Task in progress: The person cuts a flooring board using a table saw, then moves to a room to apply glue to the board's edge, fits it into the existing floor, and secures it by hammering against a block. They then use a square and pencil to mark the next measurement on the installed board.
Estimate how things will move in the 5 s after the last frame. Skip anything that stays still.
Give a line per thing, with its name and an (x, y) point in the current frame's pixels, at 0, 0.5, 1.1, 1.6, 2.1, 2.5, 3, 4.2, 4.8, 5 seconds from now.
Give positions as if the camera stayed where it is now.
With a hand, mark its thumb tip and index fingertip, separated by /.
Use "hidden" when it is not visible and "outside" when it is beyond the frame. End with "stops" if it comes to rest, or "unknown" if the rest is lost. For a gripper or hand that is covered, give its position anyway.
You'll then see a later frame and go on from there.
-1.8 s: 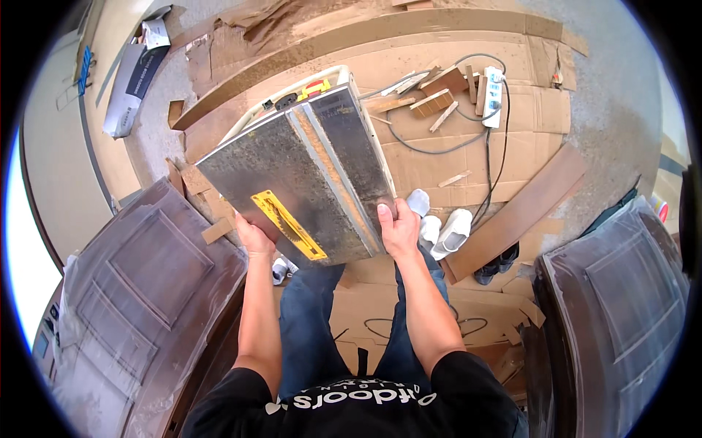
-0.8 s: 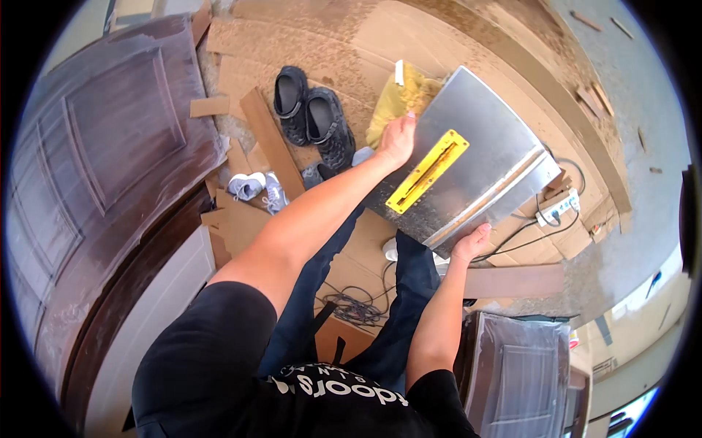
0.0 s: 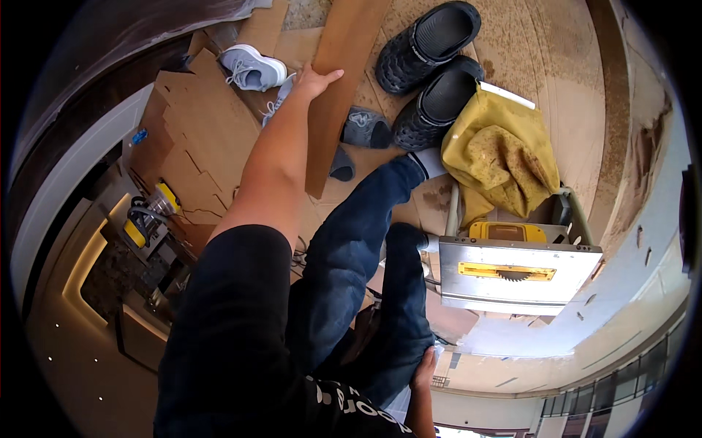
short wooden flooring board: (336, 85) (317, 77) (255, 378) (244, 368) (181, 331) (120, 328) (105, 316) hidden (158, 267) (158, 264)
left hand: (339, 74)/(310, 66) (329, 117)/(314, 104) (277, 356)/(279, 348) (265, 358)/(261, 349) (206, 340)/(204, 328) (135, 337)/(137, 332) (102, 332)/(104, 323) (138, 355)/(139, 360) (149, 347)/(148, 350) (150, 343)/(149, 347)
right hand: (431, 347)/(421, 343) (399, 373)/(416, 364) (453, 377)/(467, 361) (313, 415)/(362, 388) (169, 331)/(185, 323) (113, 306)/(122, 304) (92, 311)/(97, 303) (139, 265)/(142, 259) (148, 269)/(151, 264) (149, 267)/(153, 262)

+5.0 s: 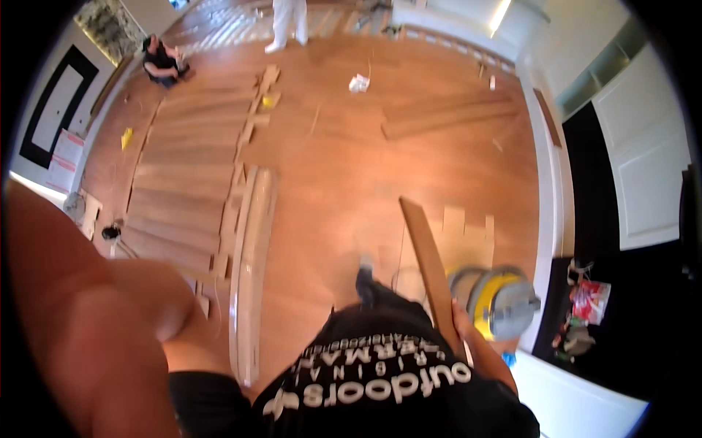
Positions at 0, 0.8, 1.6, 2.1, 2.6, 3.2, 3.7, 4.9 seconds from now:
short wooden flooring board: (431, 276) (391, 75) (386, 21) (423, 16) (455, 23) (475, 32) (484, 42) (487, 67)
left hand: (137, 225)/(42, 150) (386, 74)/(385, 71) (360, 15)/(353, 24) (401, 8)/(396, 14) (435, 13)/(430, 18) (460, 17)/(454, 22) (469, 24)/(464, 26) (485, 65)/(480, 66)
right hand: (453, 304)/(445, 308) (403, 76)/(413, 86) (424, 58)/(429, 64) (444, 31)/(443, 37) (463, 28)/(463, 33) (490, 36)/(490, 39) (491, 53)/(492, 56) (484, 68)/(487, 73)

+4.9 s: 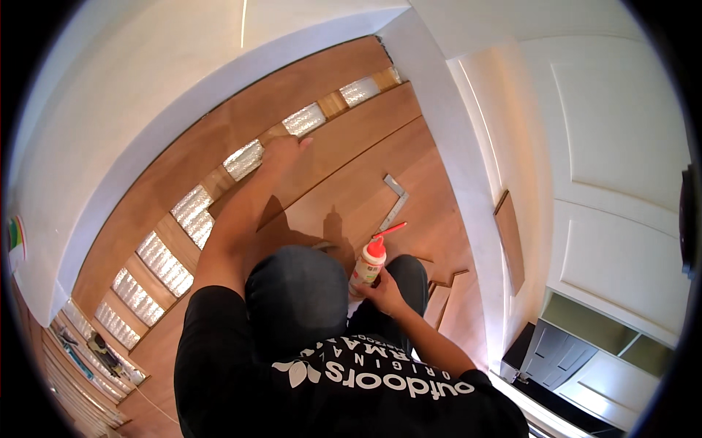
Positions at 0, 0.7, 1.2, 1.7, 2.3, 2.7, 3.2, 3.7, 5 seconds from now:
short wooden flooring board: (324, 151) (302, 162) (302, 162) (302, 162) (313, 156) (302, 162) (287, 173) (265, 156) (267, 176)
white glue bottle with red nozzle: (369, 266) (359, 224) (377, 243) (450, 226) (393, 229) (389, 196) (318, 205) (240, 200) (307, 144)
claw hammer: (325, 245) (325, 245) (320, 251) (315, 256) stops
left hand: (308, 140)/(291, 148) (248, 244)/(245, 242) (330, 252)/(330, 245) (310, 240)/(306, 233) (224, 220)/(222, 222) (223, 214)/(228, 233) (213, 221)/(209, 213) (204, 225)/(210, 229) (206, 230)/(214, 226)
right hand: (358, 286)/(365, 269) (352, 236)/(352, 224) (402, 275)/(402, 244) (481, 258)/(475, 234) (412, 228)/(404, 207) (393, 208)/(383, 183) (314, 225)/(310, 191) (231, 220)/(229, 196) (294, 143)/(302, 130)

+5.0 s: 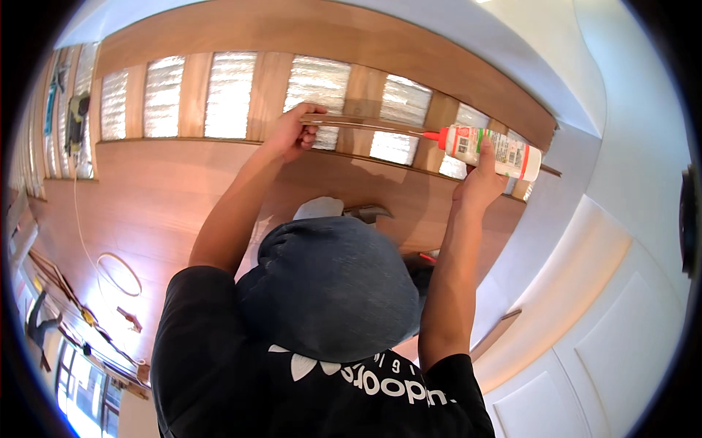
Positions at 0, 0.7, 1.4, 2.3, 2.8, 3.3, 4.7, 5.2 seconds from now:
short wooden flooring board: (419, 130) (428, 133) (449, 140) (443, 140) (410, 135) (472, 146) (439, 146) (423, 138)
white glue bottle with red nozzle: (488, 151) (563, 180) (584, 194) (583, 219) (476, 160) (390, 123) (476, 274) (476, 274)
left hand: (313, 108)/(324, 113) (302, 106)/(313, 111) (290, 106)/(300, 111) (297, 107)/(307, 113) (313, 108)/(326, 115) (316, 109)/(330, 115) (300, 103)/(305, 91) (320, 95)/(304, 107)
right hand: (488, 141)/(496, 138) (561, 171)/(565, 174) (583, 186)/(588, 193) (577, 199)/(581, 205) (473, 172)/(471, 145) (366, 124)/(382, 112) (488, 252)/(477, 240) (493, 144)/(499, 139)

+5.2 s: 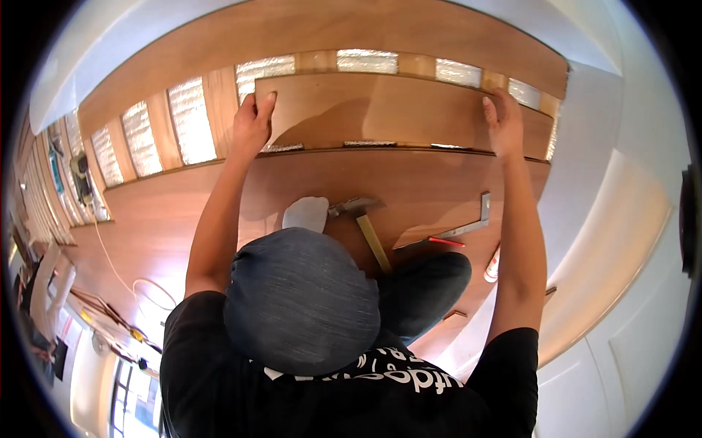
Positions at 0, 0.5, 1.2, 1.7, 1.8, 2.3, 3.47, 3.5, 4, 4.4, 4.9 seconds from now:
short wooden flooring board: (400, 111) (400, 117) (409, 118) (417, 114) (419, 116) (420, 116) (422, 135) (412, 132) (405, 125) (425, 124) (425, 124)
long wooden flooring board: (307, 26) (307, 26) (307, 26) (307, 26) (307, 26) (307, 26) (307, 26) (307, 26) (307, 26) (280, 29) (254, 29)
left hand: (272, 97)/(265, 112) (275, 94)/(265, 104) (283, 106)/(275, 115) (294, 107)/(285, 126) (296, 108)/(284, 127) (301, 110)/(286, 124) (356, 119)/(362, 89) (356, 120)/(362, 90) (295, 95)/(283, 74) (199, 72)/(205, 68) (168, 60)/(179, 73)
right hand: (489, 99)/(497, 92) (496, 138)/(506, 131) (477, 99)/(485, 93) (491, 105)/(496, 98) (493, 106)/(498, 99) (492, 106)/(499, 98) (530, 75)/(564, 82) (512, 89)/(542, 92) (490, 98)/(510, 92) (443, 65)/(443, 31) (458, 38)/(448, 14)

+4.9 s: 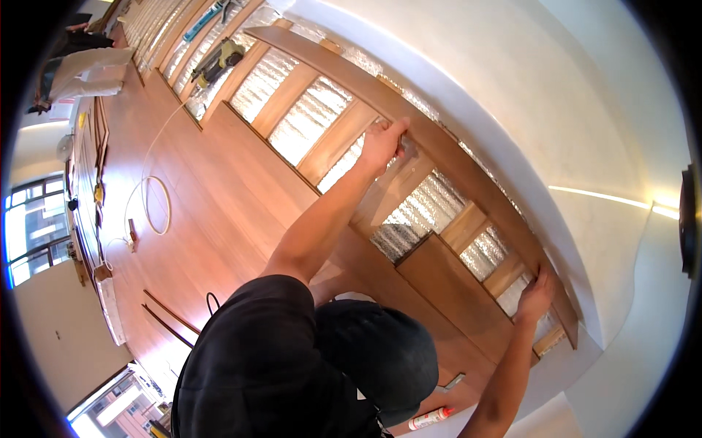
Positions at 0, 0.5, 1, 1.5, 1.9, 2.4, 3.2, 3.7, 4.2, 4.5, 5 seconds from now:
long wooden flooring board: (439, 145) (471, 157) (504, 177) stops
claw hammer: (389, 337) (389, 337) (389, 337) (391, 344) (514, 342) (502, 297) (476, 313) (526, 355) (519, 360) (515, 358) (514, 354)
left hand: (407, 121)/(401, 137) (414, 88)/(414, 108) (456, 156)/(452, 162) (475, 206)/(479, 199) (468, 276)/(472, 277) (464, 280)/(466, 282) (463, 280)/(465, 283) (459, 278)/(463, 281) (453, 266)/(456, 269) (452, 269)/(454, 269) (443, 267)/(449, 267)
right hand: (534, 281)/(543, 264) (551, 274)/(556, 266) (413, 356)/(415, 354) (378, 347)/(393, 345) (470, 338)/(473, 336) (465, 316)/(462, 314) (443, 331)/(436, 335) (502, 358)/(490, 360) (494, 367)/(484, 371) stops

